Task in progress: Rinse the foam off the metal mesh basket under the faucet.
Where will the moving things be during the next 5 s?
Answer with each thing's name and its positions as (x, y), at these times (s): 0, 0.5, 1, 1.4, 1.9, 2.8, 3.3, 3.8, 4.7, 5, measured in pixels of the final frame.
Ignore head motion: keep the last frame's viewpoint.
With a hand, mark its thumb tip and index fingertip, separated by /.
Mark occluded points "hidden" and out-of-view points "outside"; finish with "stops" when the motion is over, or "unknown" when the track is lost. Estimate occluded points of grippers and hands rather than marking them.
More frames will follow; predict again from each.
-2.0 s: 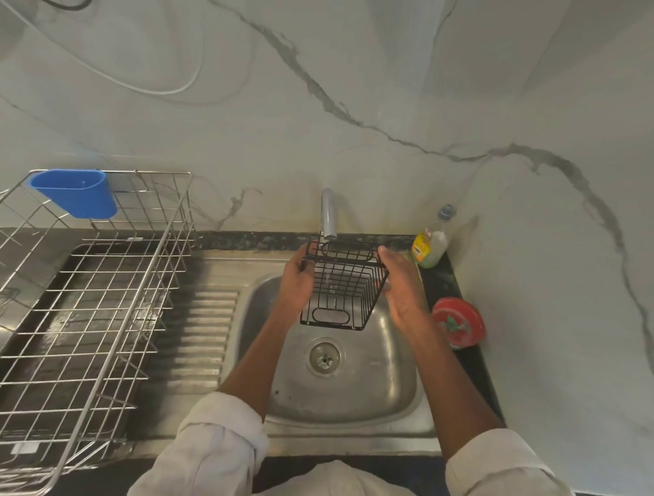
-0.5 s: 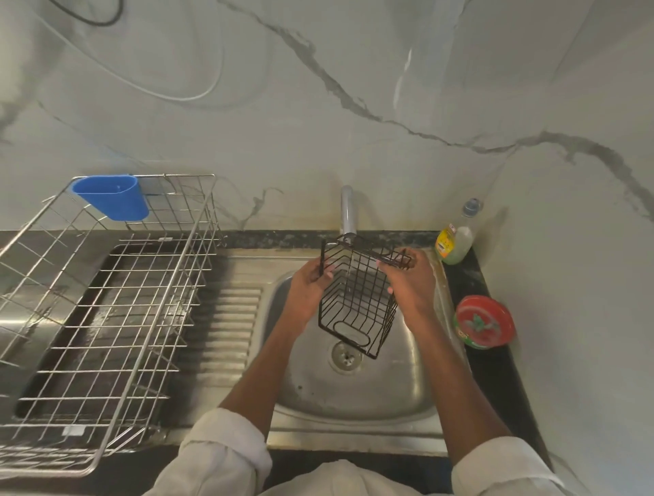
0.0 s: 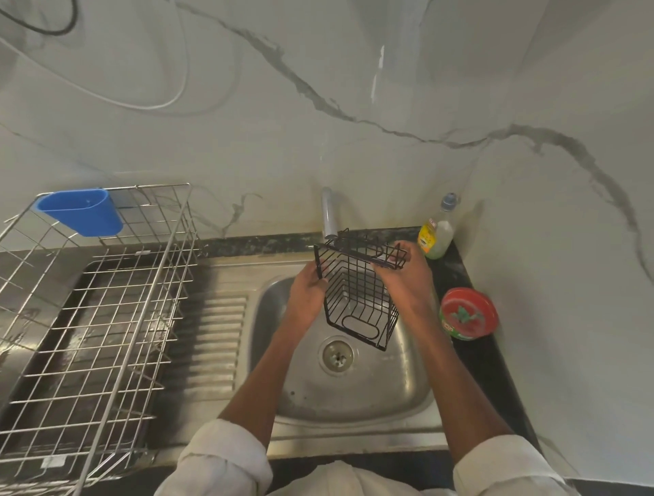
black metal mesh basket: (360, 290) (348, 291) (369, 289) (365, 306) (371, 295) (364, 279) (377, 260) (383, 263) (343, 268) (336, 285)
left hand: (326, 281)/(328, 265) (312, 281)/(315, 270) (335, 274)/(341, 251) (336, 266)/(344, 259) (334, 263)/(347, 261) (324, 263)/(343, 281) (327, 255)/(347, 272) (328, 264)/(335, 266) (300, 285)/(299, 285) (297, 317)/(302, 315)
right hand: (371, 262)/(398, 240) (360, 272)/(385, 246) (374, 265)/(410, 248) (375, 249)/(414, 246) (374, 245)/(412, 237) (382, 234)/(419, 236) (394, 234)/(433, 232) (409, 277)/(436, 248) (380, 268)/(386, 241) (366, 273)/(365, 248)

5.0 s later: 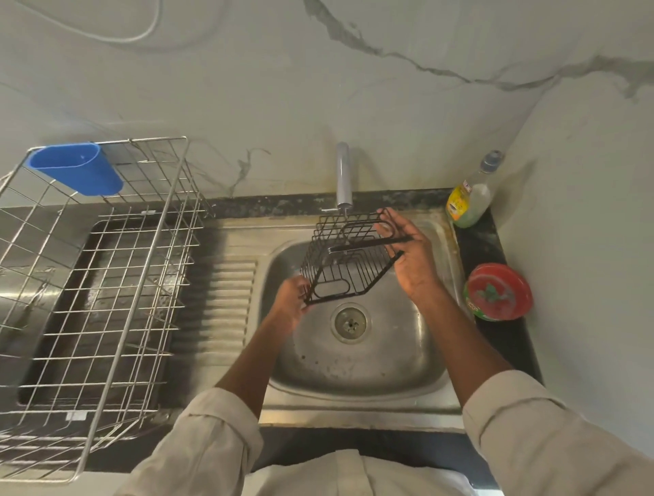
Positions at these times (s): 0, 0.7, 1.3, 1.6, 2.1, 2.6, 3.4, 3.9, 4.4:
black metal mesh basket: (350, 256) (315, 291) (333, 281) (330, 278) (336, 278) (317, 265) (299, 251) (327, 269) (347, 278)
left hand: (308, 287)/(313, 285) (297, 284)/(275, 268) (322, 290)/(297, 256) (321, 291)/(297, 254) (321, 289)/(299, 254) (312, 266)/(276, 270) (290, 229)/(267, 263) (305, 231)/(269, 264) (313, 240)/(303, 271)
right hand: (384, 245)/(384, 216) (325, 241)/(313, 227) (356, 235)/(357, 226) (358, 233)/(359, 223) (360, 232)/(362, 220) (356, 304)/(362, 293) (358, 260)/(349, 266) (394, 284)/(387, 289) (423, 276)/(421, 281)

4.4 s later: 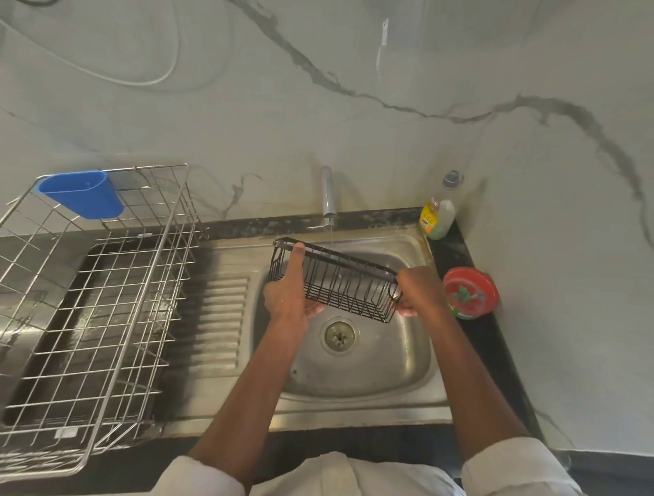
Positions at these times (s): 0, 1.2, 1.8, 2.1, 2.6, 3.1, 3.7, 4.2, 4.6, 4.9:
black metal mesh basket: (334, 280) (399, 266) (388, 263) (396, 253) (378, 268) (363, 263) (381, 247) (357, 273) (327, 275) (316, 275)
left hand: (303, 244)/(294, 276) (351, 284)/(352, 292) (330, 252)/(363, 258) (349, 230)/(371, 242) (332, 255)/(338, 247) (315, 257)/(332, 250) (338, 240)/(348, 245) (332, 241)/(343, 250) (306, 241)/(310, 245) (292, 257)/(292, 266)
right hand: (402, 277)/(400, 281) (442, 277)/(457, 261) (422, 304)/(438, 302) (433, 311)/(432, 304) (436, 318)/(425, 314) (401, 283)/(394, 264) (409, 263)/(407, 260) (350, 245)/(358, 236) (304, 255)/(312, 251) (298, 230)/(302, 236)

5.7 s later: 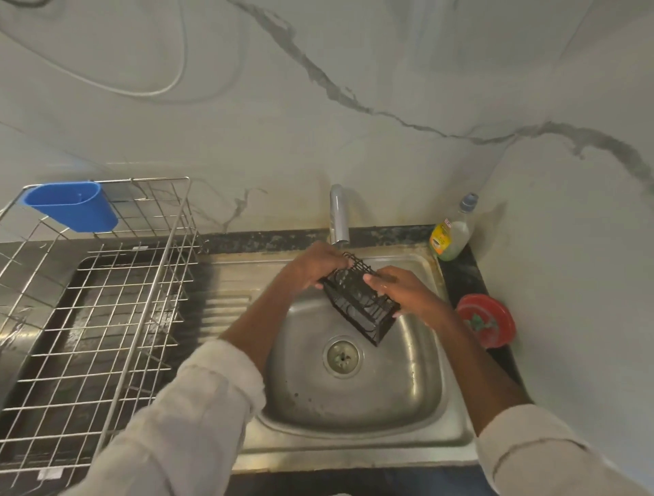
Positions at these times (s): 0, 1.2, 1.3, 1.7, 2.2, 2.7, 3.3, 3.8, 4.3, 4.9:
black metal mesh basket: (360, 299) (308, 296) (305, 296) (348, 297) (382, 304) (373, 307) (336, 318) (301, 311) (343, 299) (346, 320)
left hand: (351, 262)/(346, 266) (277, 251)/(273, 281) (269, 249)/(268, 281) (317, 252)/(322, 271) (354, 247)/(350, 251) (358, 238)/(363, 245) (300, 289)/(305, 293) (260, 307)/(263, 305) (302, 274)/(316, 271) (311, 294)/(319, 285)
right hand: (366, 272)/(371, 280) (346, 258)/(339, 277) (336, 257)/(329, 275) (378, 261)/(380, 271) (407, 273)/(407, 276) (395, 275)/(390, 287) (359, 284)/(357, 293) (321, 246)/(317, 251) (377, 288)/(379, 306) (390, 314)/(385, 328)

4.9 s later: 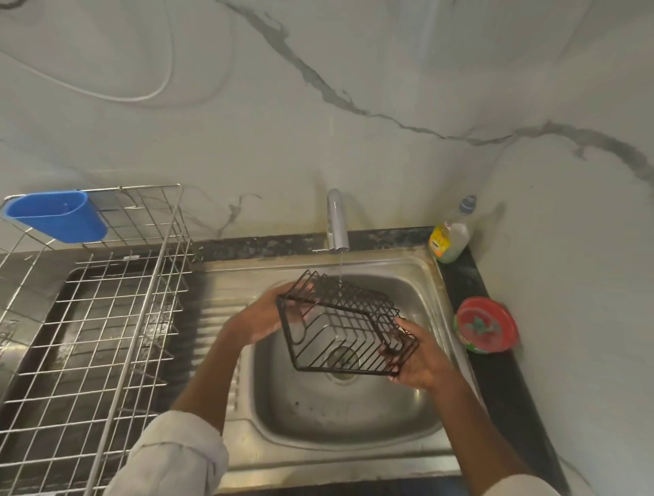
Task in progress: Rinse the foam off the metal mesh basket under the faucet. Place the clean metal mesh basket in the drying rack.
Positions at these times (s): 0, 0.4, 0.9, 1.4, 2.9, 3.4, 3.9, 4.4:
black metal mesh basket: (345, 327) (343, 333) (353, 326) (358, 346) (305, 365) (131, 356) (16, 347) (51, 365)
left hand: (310, 302)/(318, 292) (313, 257)/(310, 264) (329, 237)/(333, 240) (306, 313)/(312, 331) (247, 377)/(237, 366) outside/(77, 335) outside outside/(25, 333)
right hand: (391, 321)/(386, 334) (382, 316)/(386, 311) (384, 314)/(388, 311) (404, 341)/(404, 338) (322, 410)/(374, 371) (162, 359)/(215, 307) (24, 325)/(71, 313) (72, 346)/(110, 336)

